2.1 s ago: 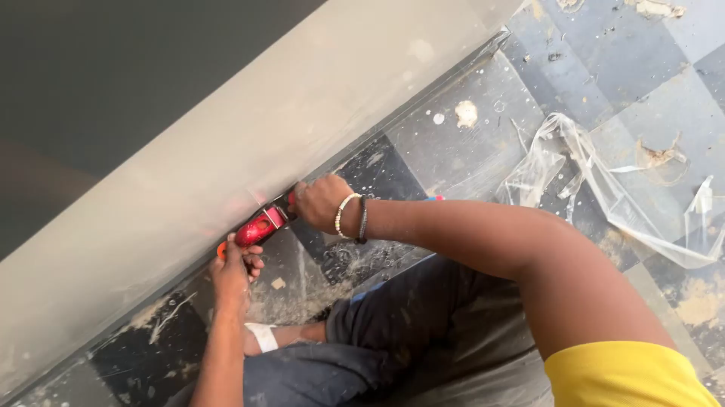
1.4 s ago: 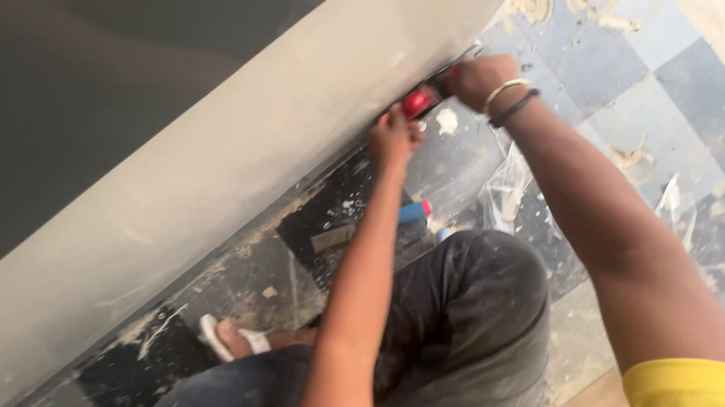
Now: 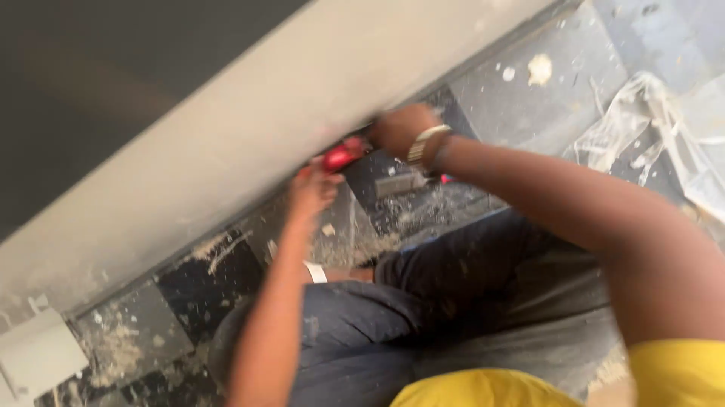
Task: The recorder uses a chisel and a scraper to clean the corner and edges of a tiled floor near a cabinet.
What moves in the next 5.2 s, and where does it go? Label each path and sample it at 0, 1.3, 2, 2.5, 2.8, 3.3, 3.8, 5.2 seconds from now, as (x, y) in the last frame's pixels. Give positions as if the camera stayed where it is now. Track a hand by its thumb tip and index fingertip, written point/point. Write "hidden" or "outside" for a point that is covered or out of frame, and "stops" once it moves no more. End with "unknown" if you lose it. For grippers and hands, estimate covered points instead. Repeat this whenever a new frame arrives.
red and black hand plane: (349, 150) (295, 178) (531, 40) (296, 183) (474, 54) (410, 109) (416, 92) (531, 113)
left hand: (317, 157)/(329, 165) (269, 185)/(288, 207) (505, 38)/(515, 59) (262, 192)/(281, 212) (439, 72)/(446, 71) (382, 114)/(395, 123) (387, 105)/(399, 124) (485, 126)/(493, 137)
right hand: (384, 137)/(383, 141) (324, 165)/(345, 158) (580, 14)/(579, 14) (327, 170)/(336, 163) (505, 45)/(504, 47) (454, 91)/(444, 96) (446, 80)/(466, 68) (558, 114)/(581, 128)

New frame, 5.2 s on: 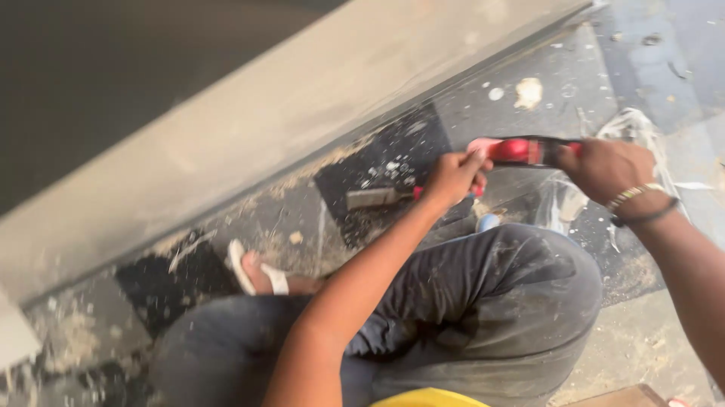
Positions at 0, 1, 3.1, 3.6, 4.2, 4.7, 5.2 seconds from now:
red and black hand plane: (528, 151) (549, 182) stops
chisel with blue and red handle: (412, 194) (412, 194) outside outside (567, 217) (599, 268) (484, 204)
left hand: (479, 155)/(486, 165) (405, 144)/(379, 110) unknown
right hand: (555, 152)/(577, 167) (491, 182)/(490, 169) outside outside (544, 234)/(566, 218) (577, 263)/(580, 255) (499, 190)/(488, 188)

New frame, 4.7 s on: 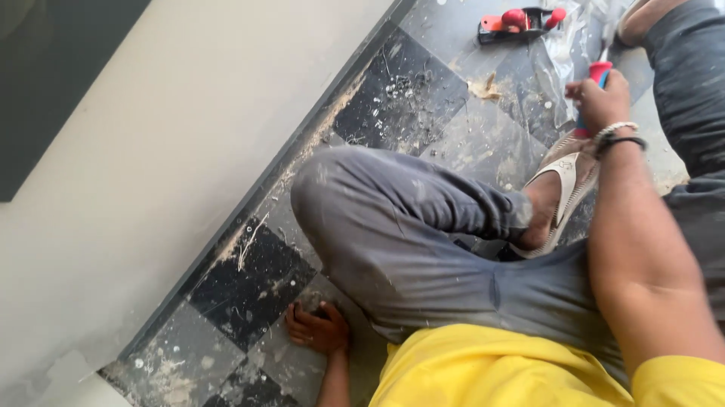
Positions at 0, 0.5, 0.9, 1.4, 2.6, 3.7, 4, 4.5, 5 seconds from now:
chisel with blue and red handle: (600, 70) (485, 66) (471, 76) (384, 117) (304, 159) (307, 156) (311, 147) (333, 136) (342, 137)
left hand: (318, 304)/(298, 305) (291, 286)/(286, 290) (393, 94)/(364, 72) (383, 157)/(380, 163) (290, 186)/(279, 193) (285, 181)/(289, 196) (288, 173)/(291, 191) (319, 170)/(314, 193) (336, 148)/(340, 172)
right hand: (582, 84)/(581, 80) (490, 50)/(482, 57) (468, 70)/(461, 50) (398, 80)/(394, 87) (330, 106)/(322, 120) (336, 100)/(330, 113) (339, 92)/(330, 103) (350, 82)/(345, 99) (355, 79)/(349, 87)

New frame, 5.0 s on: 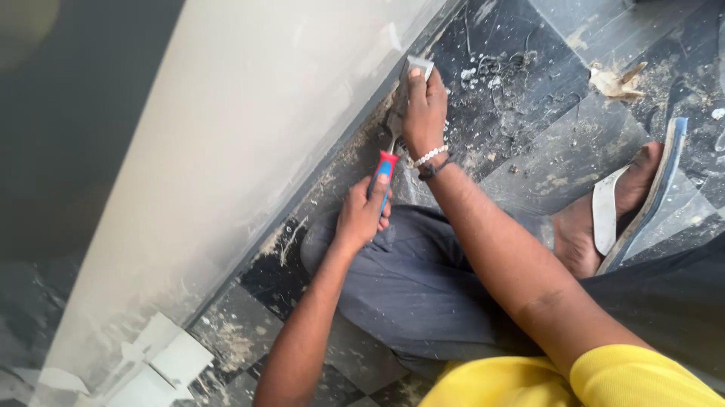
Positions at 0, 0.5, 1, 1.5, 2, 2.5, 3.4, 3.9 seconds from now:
chisel with blue and red handle: (393, 146) (405, 143) (406, 141) (415, 143) (417, 143) (420, 137) (413, 134) (419, 124)
left hand: (385, 175)/(389, 196) (401, 171)/(403, 195) (403, 172)/(405, 195) (419, 174)/(424, 195) (417, 171)/(422, 194) (419, 169)/(424, 191) (413, 170)/(416, 195) (420, 165)/(422, 190)
right hand: (418, 67)/(408, 73) (424, 60)/(412, 66) (425, 62)/(413, 66) (421, 59)/(410, 64) (430, 58)/(417, 65) (432, 55)/(420, 61) (428, 59)/(425, 78) (435, 51)/(428, 70)

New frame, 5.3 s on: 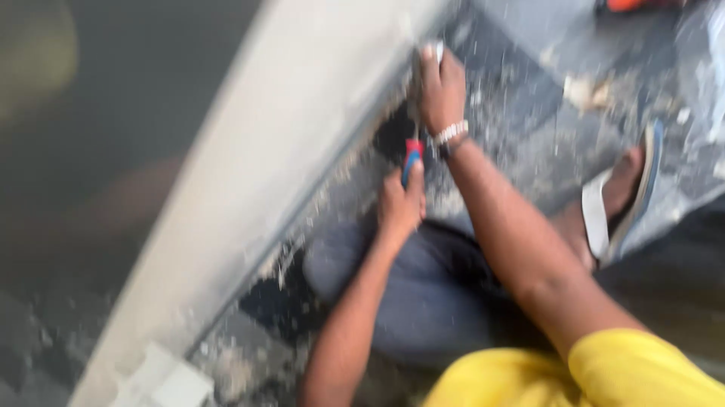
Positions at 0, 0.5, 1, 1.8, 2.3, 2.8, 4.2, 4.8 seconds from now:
red and black hand plane: (640, 5) (640, 5) (640, 5) (640, 5) (640, 5) (640, 5) (447, 32) (463, 13)
chisel with blue and red handle: (416, 136) (419, 112) (419, 123) (452, 113) (523, 109) (522, 136) (552, 118) (552, 118)
left hand: (420, 160)/(424, 183) (422, 146)/(424, 169) (419, 149)/(420, 173) (440, 145)/(439, 152) (460, 87)/(429, 46) (662, 25)/outside (443, 69)/(422, 47) (431, 77)/(428, 50)
right hand: (428, 52)/(423, 66) (436, 28)/(428, 49) (433, 32)/(430, 48) (492, 27)/(474, 40) (540, 7)/(523, 27) (510, 68)/(519, 51) (412, 81)/(430, 37) (451, 11)/outside

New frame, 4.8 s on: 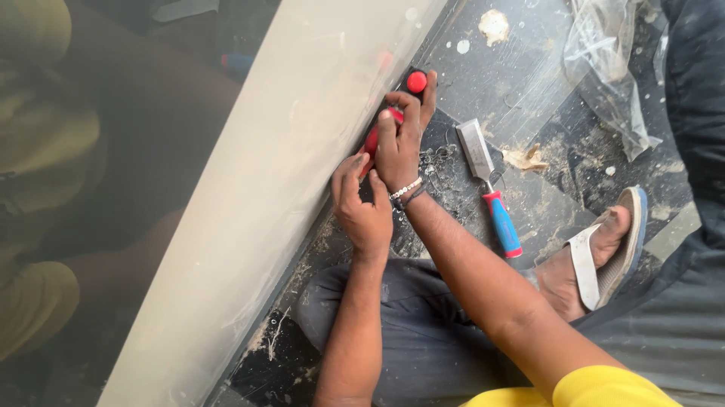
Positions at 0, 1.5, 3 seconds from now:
red and black hand plane: (392, 120) (418, 68) (436, 49)
left hand: (373, 170)/(365, 152) (385, 106)/(398, 107) (401, 80)/(417, 81)
right hand: (385, 117)/(388, 100) (438, 34)/(446, 15) (459, 9)/outside

